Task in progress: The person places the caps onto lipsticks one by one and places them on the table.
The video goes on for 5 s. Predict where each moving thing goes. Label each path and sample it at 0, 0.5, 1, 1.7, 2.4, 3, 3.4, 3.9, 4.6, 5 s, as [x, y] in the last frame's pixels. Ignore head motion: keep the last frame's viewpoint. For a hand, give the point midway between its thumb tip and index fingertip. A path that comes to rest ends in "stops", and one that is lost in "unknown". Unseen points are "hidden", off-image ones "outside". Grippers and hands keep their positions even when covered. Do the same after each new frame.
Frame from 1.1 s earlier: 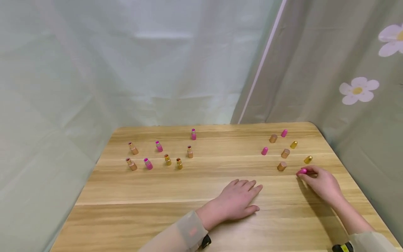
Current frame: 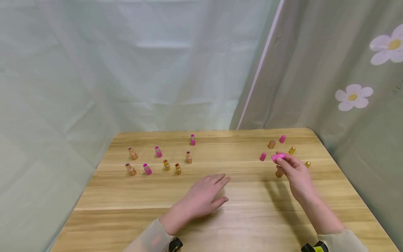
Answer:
pink lipstick cap: [278, 157] [260, 159] [252, 160] [248, 161] [247, 163] [247, 163] [248, 162] [248, 158] [245, 154] [240, 154]
pink lipstick base: [148, 170] [148, 170] [148, 170] [148, 170] [150, 170] [154, 167] [159, 165] [181, 159] [201, 159] [210, 158]
left hand: [223, 188] [195, 179] [142, 166] [137, 170] [143, 173] [147, 169] [152, 167] [174, 160] [194, 161] [203, 160]
right hand: [269, 158] [252, 160] [244, 160] [241, 160] [239, 163] [239, 163] [240, 161] [241, 158] [238, 153] [233, 153]

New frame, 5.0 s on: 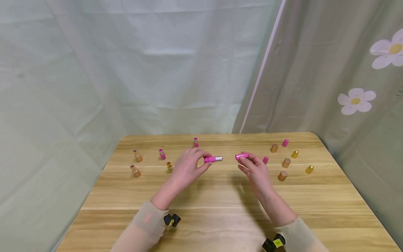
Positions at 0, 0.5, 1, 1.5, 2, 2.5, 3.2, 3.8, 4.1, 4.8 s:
pink lipstick cap: [241, 156] [234, 157] [231, 159] [229, 159] stops
pink lipstick base: [211, 160] [215, 159] [216, 160] [216, 161] [217, 161] [217, 162] [217, 163] [217, 164] stops
left hand: [205, 162] [209, 161] [210, 162] [210, 162] [211, 163] [212, 164] stops
right hand: [234, 156] [228, 156] [225, 158] stops

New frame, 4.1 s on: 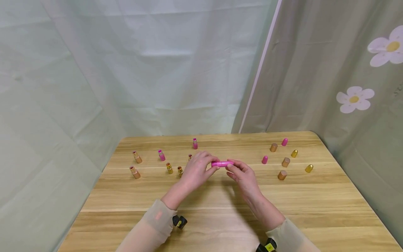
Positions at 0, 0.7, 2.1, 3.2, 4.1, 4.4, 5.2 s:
pink lipstick cap: [227, 164] [229, 162] [233, 147] [233, 137] stops
pink lipstick base: [217, 164] [219, 165] [231, 154] [231, 144] stops
left hand: [212, 166] [213, 166] [213, 178] [212, 193] [209, 189] [207, 188] [207, 191]
right hand: [221, 163] [223, 161] [226, 150] [226, 139] [229, 145] [229, 154] [260, 178]

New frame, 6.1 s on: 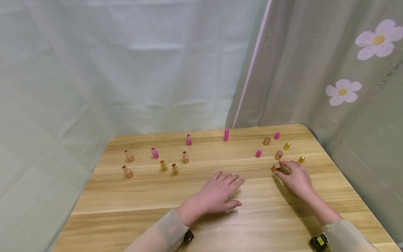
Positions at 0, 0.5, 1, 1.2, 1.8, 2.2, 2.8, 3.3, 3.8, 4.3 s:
rose-gold lipstick cap: [276, 167] [275, 168] [276, 165] [271, 163] [257, 165] [255, 165] [253, 165] [253, 165] [253, 166] [255, 162]
rose-gold lipstick base: [128, 172] [128, 172] [128, 172] [128, 172] [128, 172] [128, 172] [128, 172] [129, 171] [128, 169] [154, 161]
left hand: [236, 192] [236, 193] [233, 193] [229, 191] [197, 182] [128, 159] [118, 171] [122, 174] [120, 172] [147, 166]
right hand: [271, 167] [270, 167] [269, 166] [266, 163] [251, 165] [250, 165] [249, 164] [248, 165] [249, 164] [250, 161]

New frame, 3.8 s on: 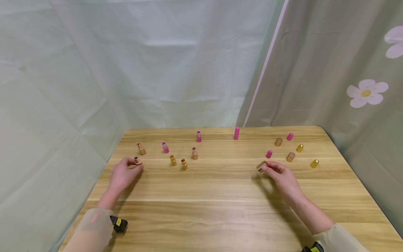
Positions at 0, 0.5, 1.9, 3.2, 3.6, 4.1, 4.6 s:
rose-gold lipstick cap: [262, 167] [264, 163] [246, 157] [230, 159] [230, 159] [230, 158] [229, 153]
rose-gold lipstick base: [139, 162] [163, 156] [217, 159] [219, 162] [220, 164] [222, 165] [224, 161]
left hand: [132, 165] [157, 160] [209, 160] [214, 163] [215, 167] stops
right hand: [257, 164] [259, 162] [241, 157] [226, 159] [225, 159] [221, 163] [221, 159]

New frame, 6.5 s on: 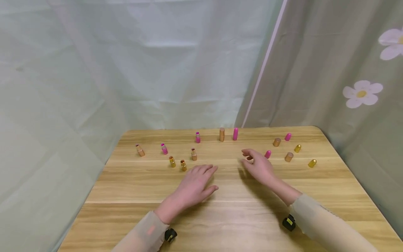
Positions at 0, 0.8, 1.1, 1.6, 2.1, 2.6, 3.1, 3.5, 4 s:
gold bullet-shaped lipstick cap: [312, 163] [312, 163] [312, 163] [312, 163] [314, 157] [300, 157] [278, 164] [272, 163] [265, 164]
left hand: [211, 177] [234, 176] [247, 182] [252, 188] unknown
right hand: [235, 155] [306, 152] [314, 159] [307, 162] [309, 158] [294, 159] [271, 163] [265, 164] [257, 163]

